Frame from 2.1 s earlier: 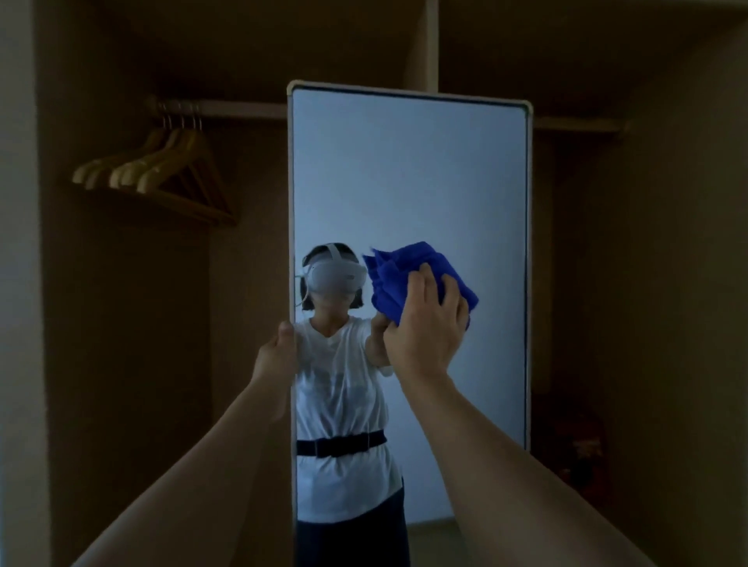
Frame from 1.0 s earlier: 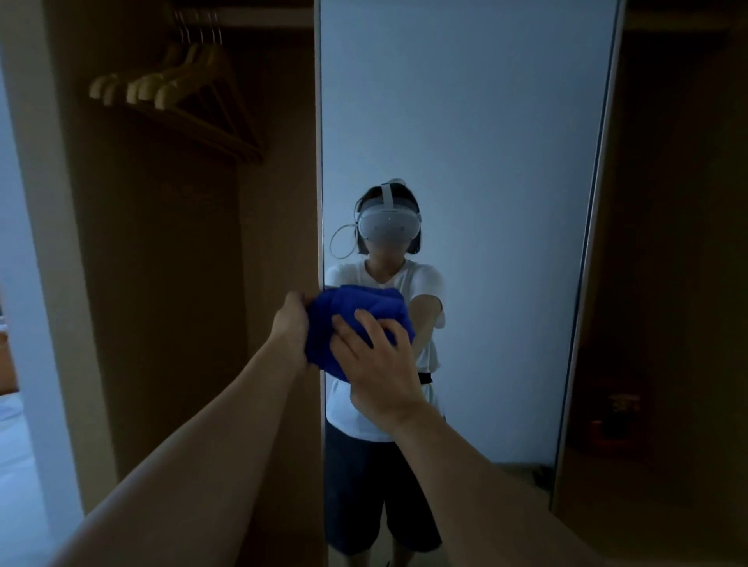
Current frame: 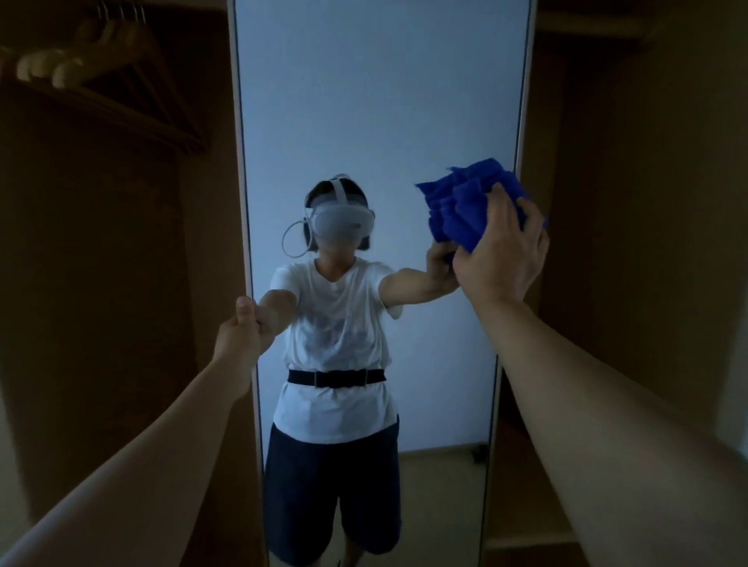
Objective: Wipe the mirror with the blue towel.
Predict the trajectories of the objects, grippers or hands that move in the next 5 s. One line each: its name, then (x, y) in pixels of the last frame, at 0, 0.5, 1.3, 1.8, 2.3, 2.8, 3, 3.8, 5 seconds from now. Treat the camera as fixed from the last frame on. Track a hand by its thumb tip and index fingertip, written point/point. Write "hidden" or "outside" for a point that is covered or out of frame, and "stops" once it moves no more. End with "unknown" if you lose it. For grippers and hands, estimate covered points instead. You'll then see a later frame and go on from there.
blue towel: (477, 208) (472, 301) (478, 214) (386, 324) (280, 309) (287, 409) (294, 452) (385, 418) (315, 451)
left hand: (248, 297)/(263, 322) (239, 295)/(254, 321) (248, 345)/(258, 376) (251, 343)/(259, 374) (252, 375)/(269, 404) (240, 390)/(259, 401) (250, 375)/(268, 401) (253, 417)/(276, 430) (254, 447)/(272, 460)
right hand: (464, 241)/(492, 187) (451, 338)/(487, 292) (456, 238)/(501, 202) (355, 359)/(385, 318) (280, 348)/(273, 308) (279, 448)/(266, 422) (300, 493)/(281, 468) (377, 455)/(378, 414) (316, 491)/(307, 453)

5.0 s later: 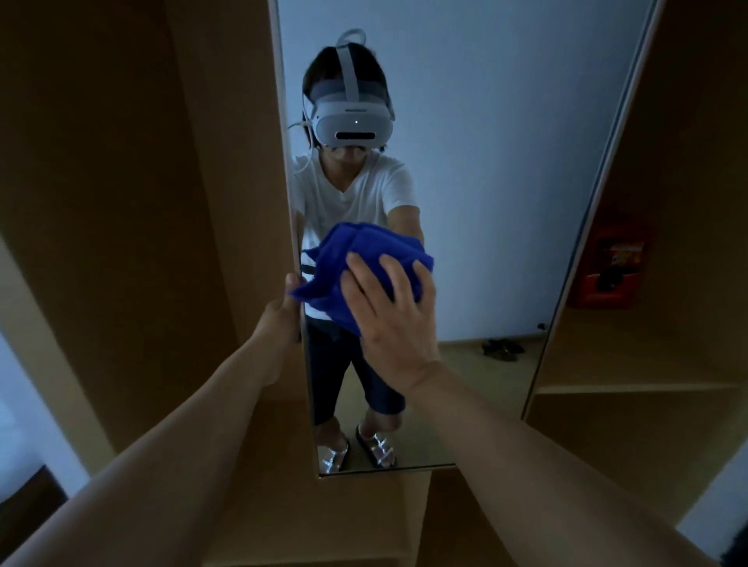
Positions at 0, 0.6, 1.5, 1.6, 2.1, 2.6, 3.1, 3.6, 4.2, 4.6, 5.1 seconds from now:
blue towel: (365, 271) (340, 393) (374, 495) (390, 494) (448, 489) (525, 475) (534, 337) (353, 391) (439, 476) (482, 373) (573, 254)
left hand: (290, 273)/(309, 296) (294, 273)/(316, 289) (294, 297)/(309, 315) (292, 297)/(314, 322) (289, 300)/(308, 322) (282, 298)/(297, 318) (289, 304)/(308, 321) (292, 304)/(315, 328) (294, 303)/(317, 326) (288, 308)/(294, 321) (272, 232)/(269, 239)
right hand: (366, 314)/(356, 271) (342, 422)/(325, 410) (381, 530)/(363, 484) (398, 526)/(379, 482) (454, 520)/(434, 479) (521, 498)/(499, 461) (518, 379)/(535, 334) (350, 419)/(330, 403) (467, 533)/(431, 481) (490, 426)/(474, 375) (572, 294)/(594, 244)

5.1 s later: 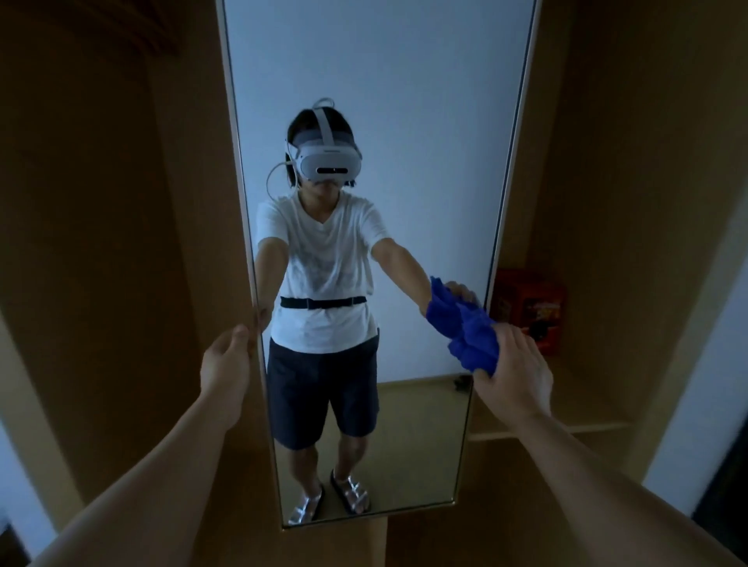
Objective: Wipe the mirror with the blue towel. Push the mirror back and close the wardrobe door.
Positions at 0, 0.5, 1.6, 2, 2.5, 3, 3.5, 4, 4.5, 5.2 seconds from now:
blue towel: (472, 337) (481, 354) (502, 376) (516, 400) (522, 430) (476, 460) (424, 463) (402, 457) (385, 427) (375, 421)
tall framed mirror: (376, 205) (380, 193) (391, 206) (385, 209) (377, 204) (377, 219) (369, 215) (369, 217) (365, 214) (362, 207)
left hand: (240, 325)/(238, 326) (251, 290)/(256, 292) (295, 324)/(286, 319) (394, 373)/(392, 377) (463, 357)/(454, 365) (428, 361)/(425, 385) (371, 357)/(371, 383) (357, 337)/(367, 352) (357, 336)/(374, 336) (369, 328)/(375, 331)
right hand: (473, 368)/(485, 330) (480, 363)/(484, 308) (500, 386)/(485, 332) (508, 406)/(488, 345) (520, 430)/(475, 401) (467, 467)/(438, 421) (391, 460)/(378, 412) (364, 398)/(370, 385) (358, 378)/(364, 360) (353, 376)/(361, 362)

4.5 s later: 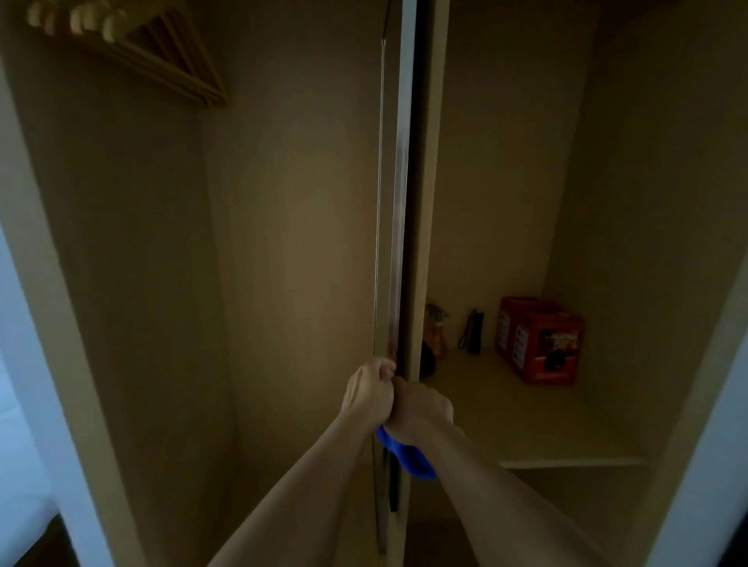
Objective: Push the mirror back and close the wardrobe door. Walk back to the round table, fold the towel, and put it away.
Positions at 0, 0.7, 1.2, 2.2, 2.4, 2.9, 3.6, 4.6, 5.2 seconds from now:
blue towel: (407, 454) (397, 447) (386, 452) outside outside outside outside hidden hidden
left hand: (382, 367)/(397, 367) (393, 359)/(398, 362) (341, 448)/(325, 450) outside outside unknown
right hand: (382, 406)/(388, 389) (376, 403)/(384, 389) (377, 437)/(400, 409) outside outside outside outside unknown

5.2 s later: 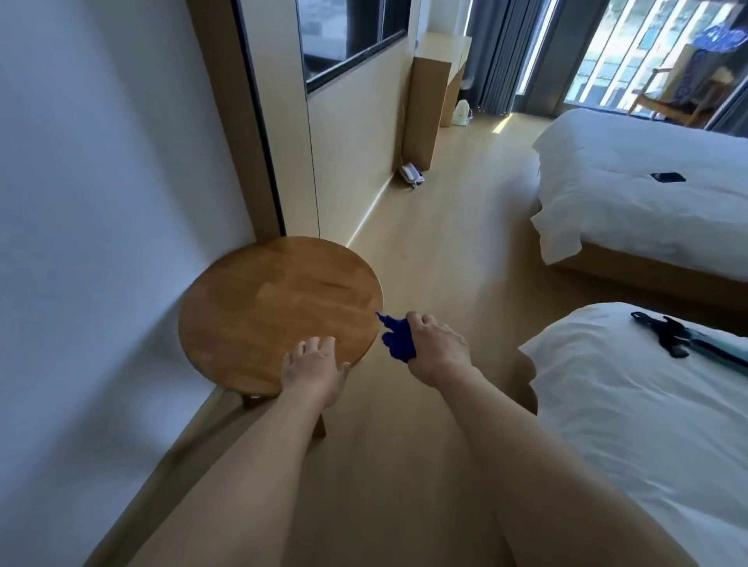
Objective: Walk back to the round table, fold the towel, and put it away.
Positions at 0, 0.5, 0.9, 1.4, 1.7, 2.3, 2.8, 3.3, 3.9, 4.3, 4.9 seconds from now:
blue towel: (397, 338) (345, 255) (305, 241) (297, 227) (298, 239) (301, 275) (299, 283) (295, 295) (296, 295) (296, 291) (280, 247)
left hand: (347, 359)/(329, 333) (318, 275)/(301, 264) (293, 262)/(277, 260) (300, 245)/(299, 254) (296, 238)/(300, 251) (293, 289)/(286, 290) (313, 297)/(285, 292) (285, 332)/(257, 344) (280, 320)/(262, 318) (279, 324)/(267, 321) (246, 260)/(255, 273)
right hand: (414, 360)/(411, 323) (359, 266)/(352, 243) (317, 248)/(308, 231) (306, 235)/(294, 221) (305, 245)/(296, 237) (310, 266)/(301, 265) (307, 270)/(292, 268) (306, 284)/(286, 280) (304, 267)/(303, 271) (312, 261)/(306, 263) (277, 218)/(279, 219)

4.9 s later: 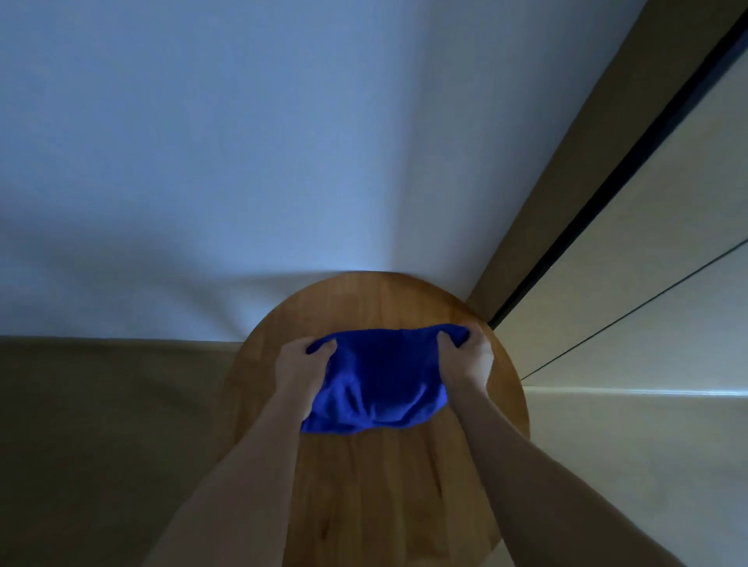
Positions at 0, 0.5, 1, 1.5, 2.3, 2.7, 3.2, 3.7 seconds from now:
blue towel: (380, 378) (378, 346) (376, 349) (391, 266) (380, 411) (385, 385) stops
left hand: (334, 338)/(327, 360) (379, 292)/(397, 285) (329, 316)/(345, 291) (338, 250)/(366, 235) (346, 441)/(356, 434) (353, 341)/(354, 335) (358, 356)/(322, 356) (365, 367)/(350, 344)
right hand: (445, 332)/(445, 336) (407, 313)/(390, 293) (433, 302)/(434, 287) (452, 265)/(454, 247) (439, 447)/(428, 442) (431, 349)/(425, 339) (414, 362)/(428, 354) (414, 375)/(418, 346)

